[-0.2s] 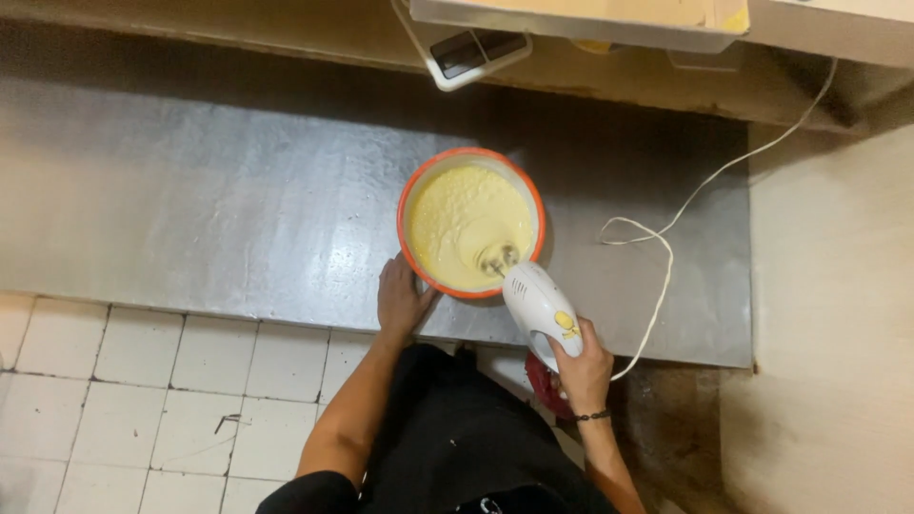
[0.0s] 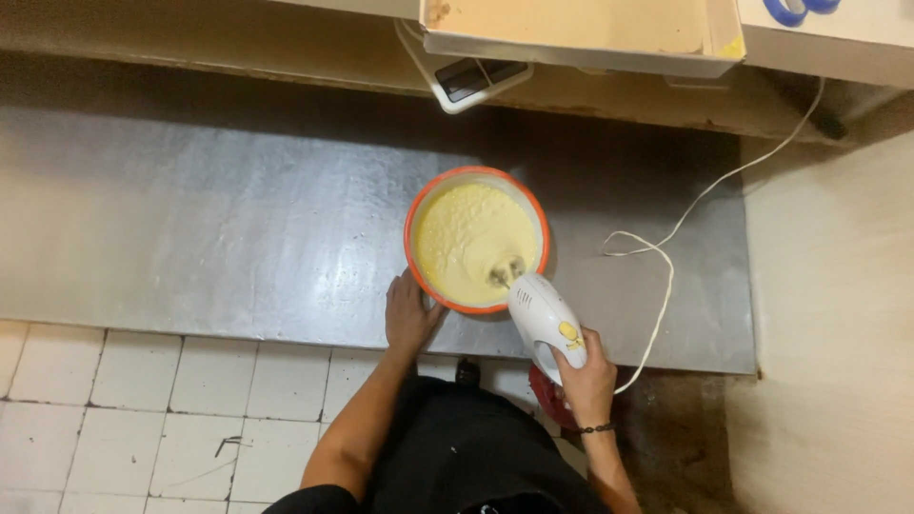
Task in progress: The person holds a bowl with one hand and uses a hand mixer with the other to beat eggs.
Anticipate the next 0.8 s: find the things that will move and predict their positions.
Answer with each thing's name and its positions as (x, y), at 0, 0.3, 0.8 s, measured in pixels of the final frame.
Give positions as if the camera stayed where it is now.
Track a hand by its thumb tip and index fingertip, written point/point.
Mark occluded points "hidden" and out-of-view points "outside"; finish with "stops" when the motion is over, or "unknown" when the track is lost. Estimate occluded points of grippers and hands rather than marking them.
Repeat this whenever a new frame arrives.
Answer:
white electric hand mixer: (546, 323) (533, 329) (517, 340)
right hand: (552, 349)/(574, 331) (534, 352)/(563, 336) (519, 364)/(549, 350)

